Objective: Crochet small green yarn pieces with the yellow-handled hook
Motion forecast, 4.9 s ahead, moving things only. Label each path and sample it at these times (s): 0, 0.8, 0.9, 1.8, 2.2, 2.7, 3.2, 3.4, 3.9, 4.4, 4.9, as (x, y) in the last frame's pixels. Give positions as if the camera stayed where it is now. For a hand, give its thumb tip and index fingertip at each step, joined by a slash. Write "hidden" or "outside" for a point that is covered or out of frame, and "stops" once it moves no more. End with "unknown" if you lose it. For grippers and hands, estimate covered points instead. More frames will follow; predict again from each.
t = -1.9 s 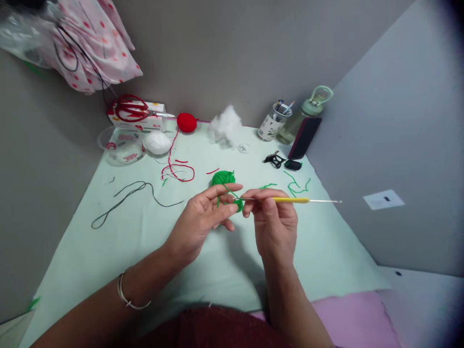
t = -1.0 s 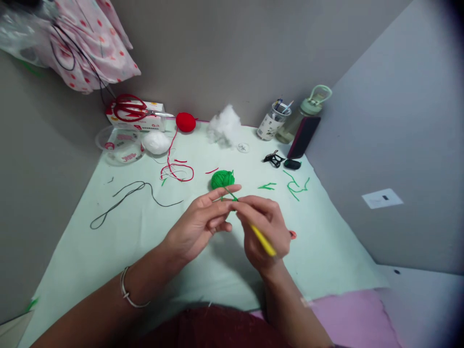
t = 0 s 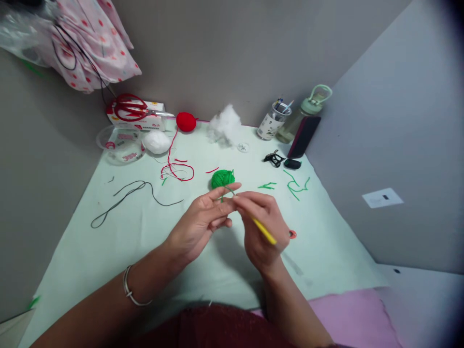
yellow-handled crochet hook: (262, 229) (284, 197) (287, 199) (281, 209) (290, 201) (286, 197) (286, 224) (249, 236) (279, 213) (277, 204) (276, 197)
left hand: (242, 200)/(242, 185) (239, 200)/(239, 185) (239, 201)/(239, 186) (242, 203)/(241, 185) (236, 194)/(239, 187) (238, 202)/(240, 188) (239, 201)/(238, 186) (240, 201)/(238, 183) (244, 204)/(241, 185) (240, 200)/(241, 188) (231, 193)/(235, 185)
right hand: (244, 206)/(237, 199) (268, 195)/(256, 197) (267, 197)/(255, 199) (255, 200)/(245, 197) (263, 198)/(254, 194) (268, 196)/(257, 196) (255, 212)/(243, 207) (241, 212)/(230, 204) (248, 206)/(239, 198) (257, 198)/(246, 196) (261, 194)/(252, 194)

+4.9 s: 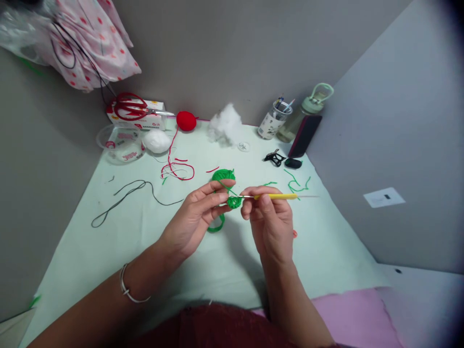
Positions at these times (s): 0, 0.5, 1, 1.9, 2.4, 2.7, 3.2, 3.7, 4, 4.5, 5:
yellow-handled crochet hook: (277, 196) (277, 195) (280, 198) (292, 211) (294, 205) (284, 207) (280, 203) (289, 198) (292, 203) (276, 243) (279, 233)
left hand: (231, 192)/(235, 184) (226, 193)/(227, 183) (237, 199)/(243, 185) (236, 202)/(237, 185) (236, 197)/(239, 183) (243, 203)/(240, 182) (240, 198)/(240, 184) (238, 200)/(240, 184) (239, 202)/(239, 185) (240, 203)/(236, 183) (237, 200)/(233, 183)
right hand: (262, 193)/(252, 193) (265, 193)/(254, 196) (264, 195)/(255, 196) (265, 206)/(252, 202) (266, 200)/(255, 198) (252, 202)/(242, 196) (259, 196)/(250, 194) (272, 196)/(257, 199) (270, 200)/(256, 200) (247, 217)/(236, 212) (245, 213)/(239, 208)

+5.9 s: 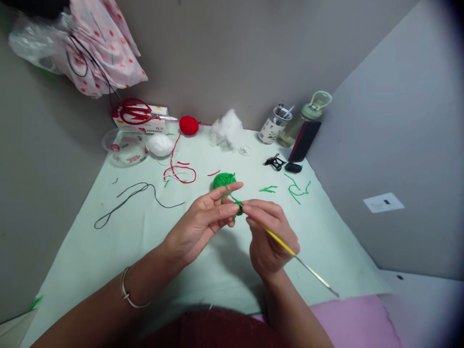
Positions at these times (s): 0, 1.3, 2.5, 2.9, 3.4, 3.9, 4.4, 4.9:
yellow-handled crochet hook: (278, 240) (272, 213) (285, 204) (275, 198) (268, 194) (276, 190) (279, 201) (261, 229)
small green crochet piece: (239, 208) (242, 213) (235, 195) (234, 195) (235, 198) (236, 200) (233, 199) (236, 201)
left hand: (242, 204)/(244, 184) (246, 210)/(243, 184) (237, 192)/(236, 183) (236, 192)/(231, 175) (238, 196)/(226, 173) (237, 195)/(232, 177) (233, 197)/(228, 176) (239, 196)/(237, 185)
right hand: (248, 214)/(245, 207) (248, 207)/(242, 203) (263, 197)/(252, 193) (256, 194)/(247, 189) (254, 192)/(243, 190) (263, 190)/(252, 193) (257, 198)/(245, 198) (239, 210)/(234, 200)

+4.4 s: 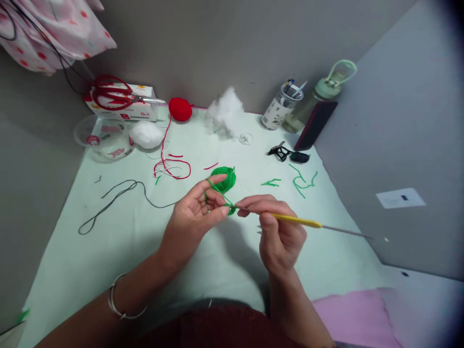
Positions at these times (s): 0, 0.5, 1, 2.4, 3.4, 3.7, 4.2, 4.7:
yellow-handled crochet hook: (291, 218) (266, 250) (290, 226) (294, 255) (298, 227) (297, 230) (295, 217) (281, 249)
small green crochet piece: (231, 209) (235, 211) (239, 217) (233, 219) (235, 219) (239, 222) (242, 228) (234, 222)
left hand: (232, 205)/(225, 178) (239, 208)/(237, 187) (242, 220)/(238, 189) (236, 215)/(235, 194) (238, 217)/(238, 193) (241, 222)/(238, 189) (244, 227)/(246, 201) (238, 215)/(241, 197)
right hand: (262, 210)/(246, 211) (239, 222)/(232, 214) (254, 215)/(244, 213) (257, 233)/(242, 232) (269, 217)/(257, 219) (265, 220)/(254, 220) (277, 210)/(264, 216) (251, 224)/(242, 221)

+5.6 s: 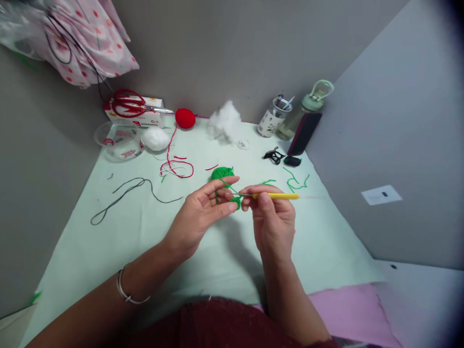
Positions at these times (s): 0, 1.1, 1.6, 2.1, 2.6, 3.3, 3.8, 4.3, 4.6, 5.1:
yellow-handled crochet hook: (277, 195) (271, 237) (275, 219) (287, 208) (261, 227) (277, 196) (278, 197) (286, 203) (287, 216) (288, 217)
small green crochet piece: (236, 202) (231, 200) (233, 199) (226, 196) (233, 199) stops
left hand: (242, 204)/(239, 180) (236, 199)/(233, 179) (234, 199)/(232, 178) (233, 194)/(236, 181) (238, 198)/(240, 183) stops
right hand: (259, 192)/(248, 191) (244, 212)/(234, 205) (243, 206)/(232, 201) (262, 200)/(253, 196) (243, 205)/(236, 198) (257, 192)/(248, 190) (259, 193)/(249, 191) (261, 198)/(251, 195) (260, 205)/(250, 200) (262, 205)/(252, 200)

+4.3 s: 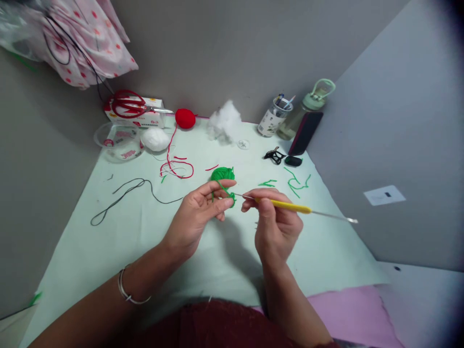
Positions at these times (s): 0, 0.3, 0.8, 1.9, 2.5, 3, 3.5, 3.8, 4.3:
yellow-handled crochet hook: (286, 205) (288, 218) (289, 219) (288, 208) (275, 236) (289, 218) (287, 224) (290, 227) (259, 244)
left hand: (237, 199)/(236, 184) (237, 199)/(236, 184) (236, 198)/(236, 186) (238, 200)/(233, 178) (235, 202)/(229, 176) (232, 200)/(229, 179) (232, 201)/(228, 176) (234, 203)/(229, 178) (241, 203)/(239, 188)
right hand: (261, 199)/(250, 196) (260, 207)/(249, 201) (263, 206)/(251, 201) (263, 202)/(252, 200) (248, 213)/(237, 207) (260, 209)/(248, 200) (257, 213)/(247, 204) (258, 214)/(249, 206) (241, 215)/(236, 206)

